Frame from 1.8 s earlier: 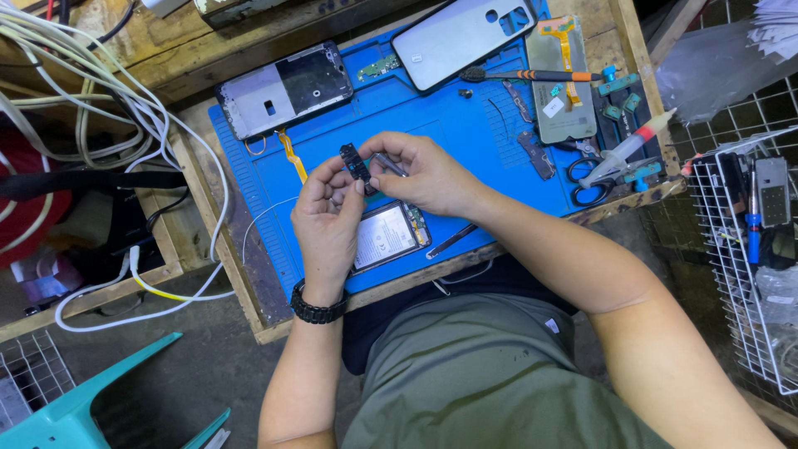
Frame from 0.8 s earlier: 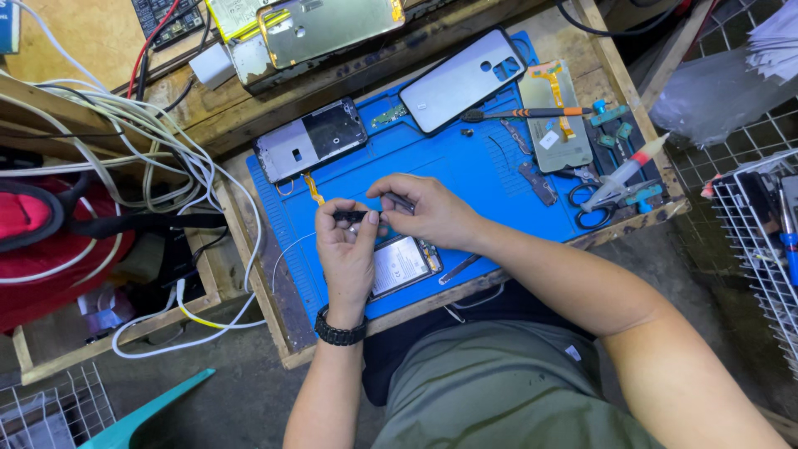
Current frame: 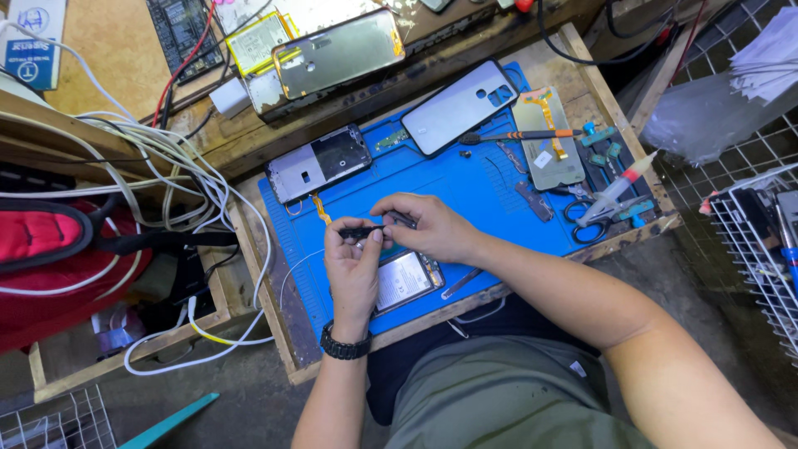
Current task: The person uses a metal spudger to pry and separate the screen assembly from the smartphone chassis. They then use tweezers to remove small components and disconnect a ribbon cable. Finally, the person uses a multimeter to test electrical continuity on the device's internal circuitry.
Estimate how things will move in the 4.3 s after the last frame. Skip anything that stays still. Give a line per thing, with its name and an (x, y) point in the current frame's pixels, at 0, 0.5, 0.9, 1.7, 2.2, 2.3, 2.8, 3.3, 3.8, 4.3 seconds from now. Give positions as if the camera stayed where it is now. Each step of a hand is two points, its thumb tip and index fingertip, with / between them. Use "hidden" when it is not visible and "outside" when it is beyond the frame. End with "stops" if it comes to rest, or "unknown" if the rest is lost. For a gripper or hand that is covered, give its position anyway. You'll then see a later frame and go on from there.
small black circuit board: (359, 232) (361, 232) (363, 233) (350, 215) (350, 210) stops
slim metal spudger: (403, 218) (403, 219) (404, 217) hidden hidden hidden hidden hidden (425, 191) (456, 215)
red test probe with lead: hidden hidden hidden hidden hidden hidden (193, 65) (106, 4) (254, 146) (259, 135)
black test probe with lead: hidden hidden hidden hidden hidden hidden hidden (97, 19) (261, 130) (268, 126)
left hand: (379, 233)/(362, 220) (380, 234)/(365, 223) (374, 233)/(365, 223) (357, 214)/(342, 203) (314, 184)/(299, 168) (268, 150)/(259, 137) (167, 81)/(161, 87) (117, 24)/(95, 14) (244, 79)/(227, 60) (245, 86)/(228, 70)
right hand: (389, 231)/(373, 215) (390, 230)/(374, 216) (390, 225)/(375, 215) (434, 187)/(424, 177) (438, 189)/(430, 175) (436, 191)/(430, 176) (423, 200)/(428, 183) (420, 203)/(425, 183) (410, 197)/(407, 183) (369, 220)/(373, 208)

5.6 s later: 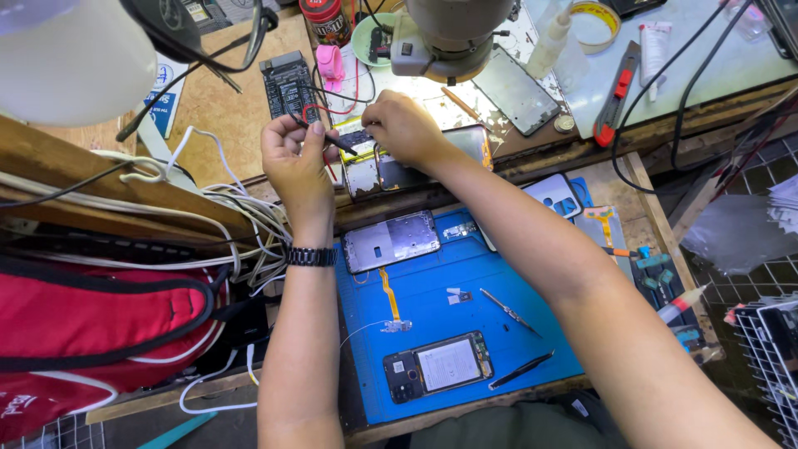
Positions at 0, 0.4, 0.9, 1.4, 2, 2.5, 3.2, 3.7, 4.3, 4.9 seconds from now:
red test probe with lead: (307, 126) (324, 110) (313, 119) (320, 129) stops
black test probe with lead: (334, 141) (352, 124) (370, 101) (377, 106) stops
left hand: (315, 123)/(302, 120) (337, 108)/(323, 105) (329, 121)/(316, 111) (333, 124)/(331, 127) (346, 127)/(331, 130) (343, 128)/(328, 128) (347, 126)/(333, 125) stops
right hand: (358, 121)/(354, 118) (356, 139)/(356, 127) (369, 110)/(373, 103) (370, 113)/(374, 103) (372, 116)/(377, 109) (369, 114)/(373, 108) (366, 113)/(368, 105) (368, 114)/(369, 104) (371, 117)/(371, 109) (375, 123)/(374, 113)

